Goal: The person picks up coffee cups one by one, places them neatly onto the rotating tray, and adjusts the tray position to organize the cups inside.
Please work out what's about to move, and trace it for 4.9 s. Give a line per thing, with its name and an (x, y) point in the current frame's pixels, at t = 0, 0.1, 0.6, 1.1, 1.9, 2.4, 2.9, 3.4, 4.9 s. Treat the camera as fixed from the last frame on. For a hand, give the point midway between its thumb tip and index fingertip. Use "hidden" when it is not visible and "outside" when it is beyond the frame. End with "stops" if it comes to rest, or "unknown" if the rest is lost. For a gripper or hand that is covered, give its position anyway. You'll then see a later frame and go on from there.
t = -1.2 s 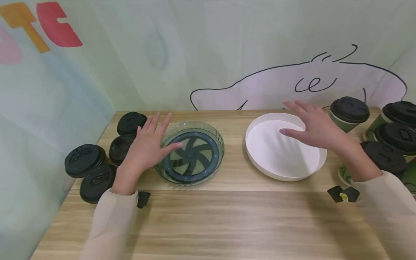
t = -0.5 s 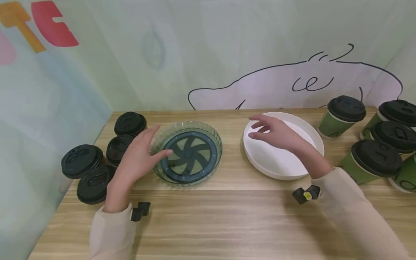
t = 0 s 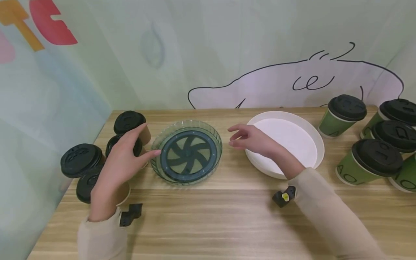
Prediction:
brown coffee cup with black lid: (101, 186) (101, 186) (101, 186) (101, 186) (101, 186) (101, 186) (106, 184) (105, 185) (124, 179)
left hand: (146, 137) (143, 137) (126, 140) (114, 147) (97, 162) (91, 172) (92, 173) (91, 174) (110, 168)
right hand: (221, 137) (219, 138) (215, 140) (213, 143) stops

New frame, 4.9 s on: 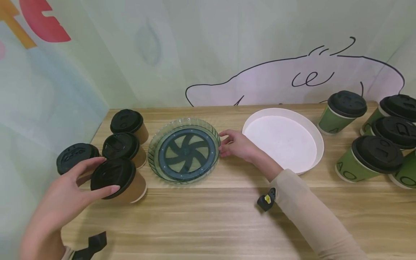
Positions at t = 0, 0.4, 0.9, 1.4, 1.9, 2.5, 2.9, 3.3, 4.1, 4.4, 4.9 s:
brown coffee cup with black lid: (120, 181) (129, 169) (136, 156) (149, 147) (154, 139) (158, 136) (159, 134) (159, 134) (159, 134) (164, 130) (164, 130)
left hand: (106, 168) (116, 157) (124, 143) (137, 135) (142, 128) (147, 125) (148, 123) (149, 124) (146, 125) (144, 126) (140, 127)

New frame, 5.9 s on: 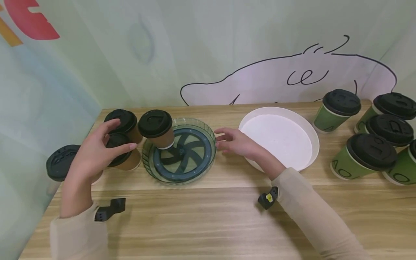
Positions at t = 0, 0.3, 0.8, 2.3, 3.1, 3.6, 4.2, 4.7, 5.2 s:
left hand: (121, 130) (117, 130) (111, 135) (107, 140) unknown

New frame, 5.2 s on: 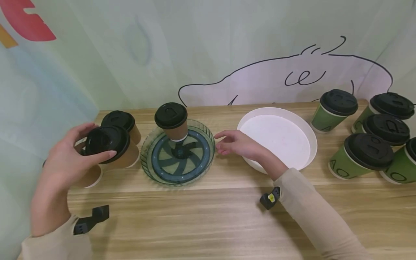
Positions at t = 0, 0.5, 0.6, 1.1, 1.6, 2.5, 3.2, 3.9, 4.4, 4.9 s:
brown coffee cup with black lid: (113, 147) (115, 144) (117, 143) (128, 140) (138, 140) (147, 144) (148, 142) (147, 142) (153, 134) (153, 134)
left hand: (98, 135) (102, 132) (103, 131) (116, 129) (126, 129) (136, 134) (137, 131) (137, 131) (135, 129) (129, 128)

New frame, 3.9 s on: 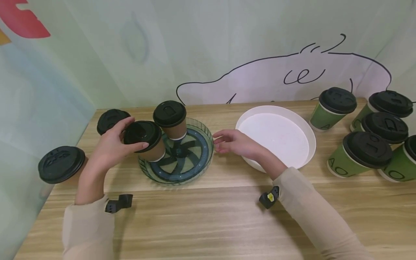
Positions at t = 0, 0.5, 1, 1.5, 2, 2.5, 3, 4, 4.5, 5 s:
brown coffee cup with black lid: (145, 142) (160, 124) stops
left hand: (135, 130) (133, 128) (127, 128) (120, 128) (109, 132) (98, 136) (87, 140) (64, 145) (54, 149) (55, 151)

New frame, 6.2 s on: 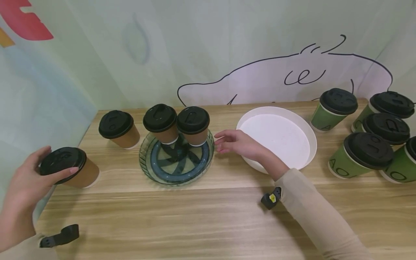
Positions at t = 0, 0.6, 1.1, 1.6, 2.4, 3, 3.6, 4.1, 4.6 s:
brown coffee cup with black lid: (70, 168) (70, 168) (70, 168) (70, 168) (75, 165) (87, 160) (102, 154) (112, 150) (126, 147)
left hand: (56, 155) (56, 155) (57, 156) (55, 157) (59, 153) (72, 147) (89, 141) (100, 136) (115, 133)

